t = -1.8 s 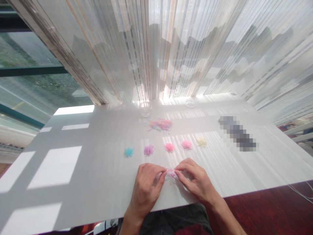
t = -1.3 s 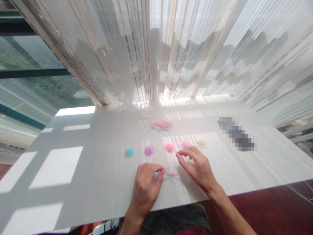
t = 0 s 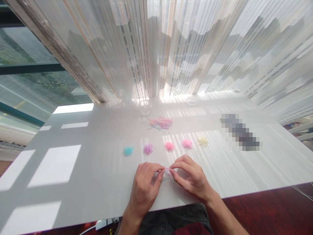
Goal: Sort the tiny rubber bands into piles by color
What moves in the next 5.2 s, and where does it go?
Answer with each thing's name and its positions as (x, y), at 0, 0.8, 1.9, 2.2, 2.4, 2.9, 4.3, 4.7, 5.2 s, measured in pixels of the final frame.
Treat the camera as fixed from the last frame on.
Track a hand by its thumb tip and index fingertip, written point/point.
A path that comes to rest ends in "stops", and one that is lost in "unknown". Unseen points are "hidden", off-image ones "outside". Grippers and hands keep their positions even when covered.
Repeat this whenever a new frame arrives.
small mixed-color clump of rubber bands: (167, 174) (166, 175) (166, 175) (166, 175) (166, 175) (166, 175) (166, 175) (166, 175) (162, 179)
pink rubber band: hidden (172, 165) (176, 148) hidden hidden hidden hidden hidden hidden
purple rubber band: hidden hidden hidden (163, 164) (163, 143) (165, 150) hidden hidden hidden
left hand: (162, 171)/(164, 172) (161, 170)/(164, 170) (161, 170)/(164, 171) (159, 163)/(162, 164) (159, 144)/(161, 147) (161, 150)/(163, 151) (155, 161)/(162, 156) (158, 182)/(160, 172) (156, 180)/(159, 175)
right hand: (173, 170)/(170, 170) (176, 166)/(174, 166) (179, 151)/(176, 149) (183, 162)/(179, 161) (181, 161)/(178, 162) (182, 162)/(179, 165) (178, 153)/(172, 147) (173, 171)/(171, 172) (171, 180)/(173, 183)

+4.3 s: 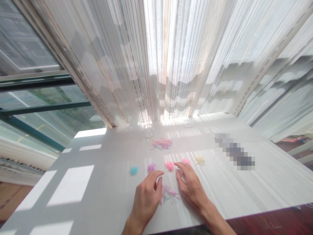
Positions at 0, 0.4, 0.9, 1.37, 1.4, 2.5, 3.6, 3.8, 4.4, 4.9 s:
yellow rubber band: hidden hidden hidden hidden hidden (173, 194) (202, 159) (205, 158) (205, 158) hidden
left hand: (159, 179)/(164, 174) (161, 200)/(163, 190) (160, 198)/(162, 193) (160, 199)/(162, 193) (160, 199)/(162, 193) (168, 195)/(171, 195) (181, 197)/(185, 189) (192, 195)/(190, 180) (198, 195)/(193, 176) (161, 199)/(163, 188)
right hand: (178, 171)/(173, 165) (175, 188)/(173, 190) (174, 200)/(175, 202) (174, 198)/(172, 201) (174, 198)/(172, 201) (177, 195)/(175, 199) (204, 159)/(203, 160) (207, 158)/(204, 160) (207, 158)/(205, 160) (195, 175)/(194, 178)

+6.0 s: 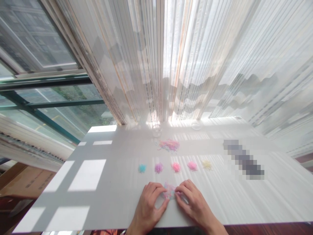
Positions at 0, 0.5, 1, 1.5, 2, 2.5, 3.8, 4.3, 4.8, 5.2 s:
purple rubber band: hidden hidden hidden (169, 186) (175, 164) (176, 164) hidden hidden hidden hidden
left hand: (165, 197)/(167, 193) (171, 193)/(172, 186) (169, 188)/(171, 189) (167, 185)/(168, 184) (173, 165)/(176, 166) (173, 163)/(178, 165) (172, 188)/(174, 186) (173, 188)/(176, 187) (173, 188)/(176, 187) (171, 184)/(172, 184)
right hand: (178, 192)/(176, 195) (180, 189)/(178, 191) (180, 187)/(178, 190) (181, 185)/(179, 187) (182, 185)/(180, 188) (182, 186)/(180, 189) (179, 189)/(177, 185) (180, 189)/(177, 183) (180, 188)/(177, 186) (181, 185)/(179, 184)

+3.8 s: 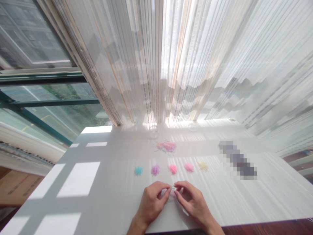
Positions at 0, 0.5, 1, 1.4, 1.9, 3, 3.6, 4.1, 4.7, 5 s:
teal rubber band: (173, 187) (173, 187) (173, 188) (170, 185) (171, 186) (169, 184) (139, 171) (139, 171) hidden hidden
left hand: (169, 190)/(171, 189) (170, 191)/(173, 190) (170, 191)/(173, 189) (168, 187)/(169, 187) (169, 187)/(170, 188) (167, 186)/(170, 186) (139, 172)/(139, 172) (136, 173)/(138, 172) (164, 190)/(166, 183) (170, 191)/(173, 188)

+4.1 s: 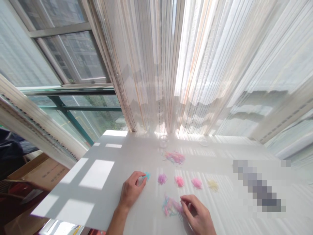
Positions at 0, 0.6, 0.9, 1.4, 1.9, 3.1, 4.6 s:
small mixed-color clump of rubber bands: (172, 206) (172, 206) (172, 206) (172, 206) (172, 206) (175, 205) (176, 198)
teal rubber band: hidden hidden (178, 200) (144, 178) hidden hidden hidden
left hand: (144, 177)/(145, 176) (168, 199)/(171, 193) (175, 202)/(177, 200) (143, 180)/(144, 180) (136, 178)/(137, 177) (172, 210)/(174, 202) (175, 202)/(176, 201)
right hand: (182, 201)/(180, 202) (182, 203)/(180, 202) (181, 205)/(179, 203) (181, 204)/(179, 204) (181, 204)/(180, 206) (181, 214)/(179, 208) (183, 207)/(182, 205)

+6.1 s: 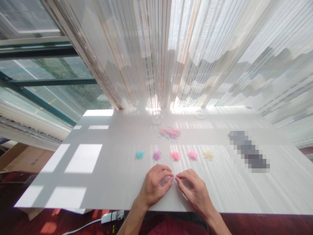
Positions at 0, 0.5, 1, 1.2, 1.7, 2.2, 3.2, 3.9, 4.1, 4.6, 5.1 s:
yellow rubber band: (175, 176) (175, 177) (175, 177) (176, 177) (180, 174) (199, 158) hidden hidden hidden hidden hidden
purple rubber band: hidden hidden hidden hidden hidden hidden (171, 172) (161, 161) stops
left hand: (172, 177)/(174, 176) (172, 178)/(175, 178) (172, 178)/(174, 177) (172, 177)/(173, 177) (171, 176)/(172, 176) (170, 176)/(172, 177) (168, 174)/(170, 173) (158, 162)/(162, 162) (156, 164)/(159, 163) (161, 161)/(160, 162) (156, 163)/(159, 163)
right hand: (178, 178)/(176, 180) (178, 180)/(176, 178) (178, 179)/(176, 179) (179, 178)/(177, 180) (184, 175)/(183, 177) (199, 158)/(198, 159) (177, 174)/(175, 175) (181, 174)/(178, 174) stops

